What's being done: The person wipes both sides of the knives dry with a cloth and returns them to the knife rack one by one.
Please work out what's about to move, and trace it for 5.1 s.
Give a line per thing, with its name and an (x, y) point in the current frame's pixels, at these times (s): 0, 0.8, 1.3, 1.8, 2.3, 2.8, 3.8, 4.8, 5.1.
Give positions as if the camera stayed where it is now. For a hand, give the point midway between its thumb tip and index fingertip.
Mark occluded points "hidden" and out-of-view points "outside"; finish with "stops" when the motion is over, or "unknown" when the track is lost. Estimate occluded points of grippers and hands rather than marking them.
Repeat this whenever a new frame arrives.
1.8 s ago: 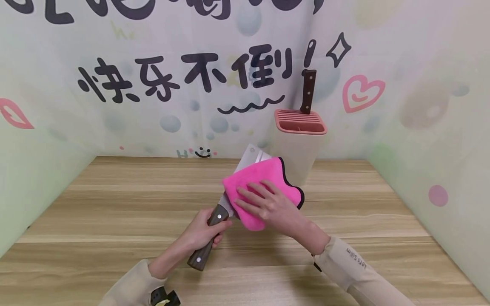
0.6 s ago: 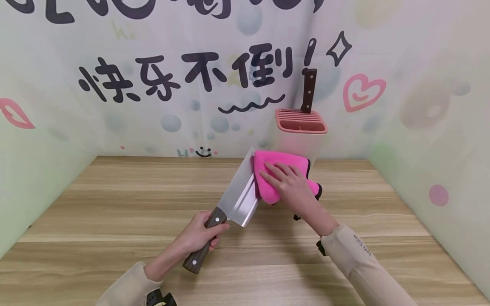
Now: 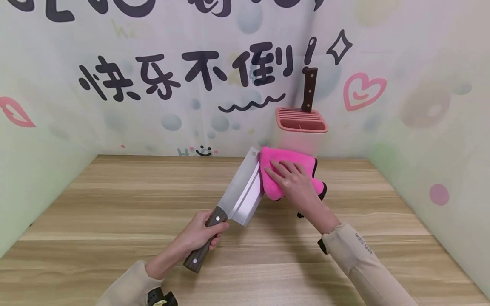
steel cleaver with dark wooden handle: (234, 199) (232, 195) (228, 194) (226, 196) (229, 194) (232, 196) (233, 197) (229, 193) (225, 193)
pink cloth with black trim: (291, 173) (276, 184) (265, 192) (261, 194) (269, 187) (282, 179) (293, 174) (270, 193) (265, 198)
left hand: (225, 226) (228, 220) (228, 217) (227, 217) (227, 219) (225, 222) (224, 224) (227, 217) (225, 216)
right hand: (271, 176) (257, 187) (246, 200) (244, 205) (252, 197) (264, 181) (273, 178) (251, 201) (248, 207)

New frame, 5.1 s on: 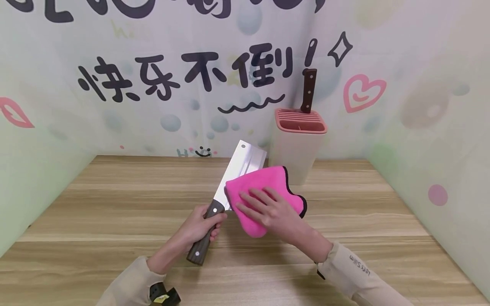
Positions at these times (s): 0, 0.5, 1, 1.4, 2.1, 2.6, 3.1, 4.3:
steel cleaver with dark wooden handle: (224, 195) (222, 195) (227, 195) (230, 197) (232, 200) (233, 202) (235, 202) (227, 203)
pink cloth with black trim: (264, 199) (261, 200) (268, 194) (275, 188) (289, 178) (294, 177) (288, 181) (260, 202)
left hand: (224, 218) (223, 217) (223, 219) (223, 221) (222, 226) (224, 229) (227, 228) (226, 224)
right hand: (247, 208) (246, 211) (253, 203) (260, 193) (273, 181) (276, 179) (270, 183) (243, 212)

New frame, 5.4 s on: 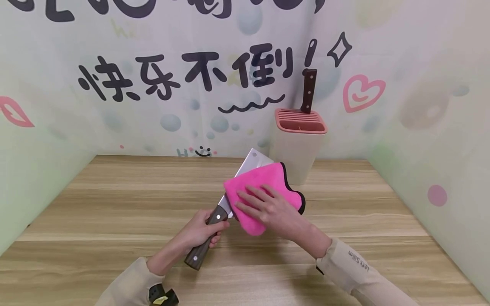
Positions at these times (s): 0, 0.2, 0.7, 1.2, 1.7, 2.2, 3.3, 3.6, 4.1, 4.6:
pink cloth with black trim: (263, 196) (265, 192) (275, 184) (282, 178) (284, 177) (282, 180) (257, 196) (254, 198) (256, 195) (264, 191)
right hand: (246, 208) (249, 203) (257, 188) (264, 181) (268, 179) (263, 182) (239, 204) (236, 207) (240, 206) (248, 198)

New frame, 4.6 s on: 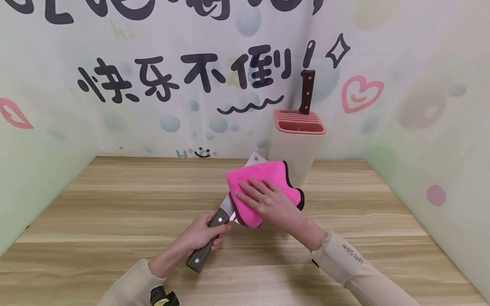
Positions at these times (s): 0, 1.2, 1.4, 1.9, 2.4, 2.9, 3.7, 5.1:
pink cloth with black trim: (263, 191) (283, 180) (280, 182) (270, 189) (262, 197) (257, 201) (262, 192) (288, 178)
right hand: (247, 199) (265, 182) (262, 184) (252, 194) (245, 205) (240, 213) (247, 205) (271, 180)

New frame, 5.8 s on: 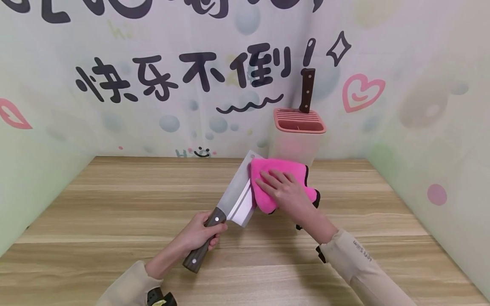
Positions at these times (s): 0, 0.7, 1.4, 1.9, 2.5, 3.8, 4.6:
steel cleaver with dark wooden handle: (232, 201) (228, 199) (223, 195) (223, 197) (231, 200) (231, 201) (227, 198)
pink cloth with black trim: (282, 184) (266, 198) (258, 206) (260, 203) (272, 190) (284, 184) (266, 200)
right hand: (264, 187) (248, 206) (241, 217) (245, 213) (256, 194) (266, 186) (248, 206)

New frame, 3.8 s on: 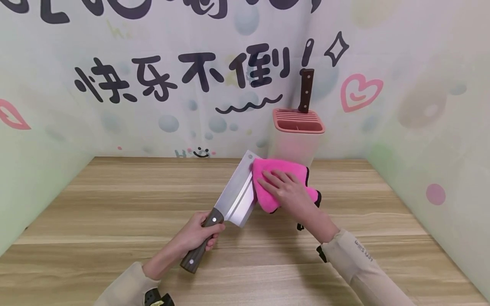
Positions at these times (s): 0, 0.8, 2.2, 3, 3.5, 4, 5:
steel cleaver with dark wooden handle: (230, 201) (226, 198) (222, 194) (225, 196) (226, 199) (228, 201) (230, 202)
pink cloth with black trim: (283, 184) (265, 200) (258, 210) (269, 200) (278, 187) (287, 181) (277, 191)
right hand: (265, 186) (247, 206) (242, 222) (254, 205) (262, 190) (269, 185) (258, 193)

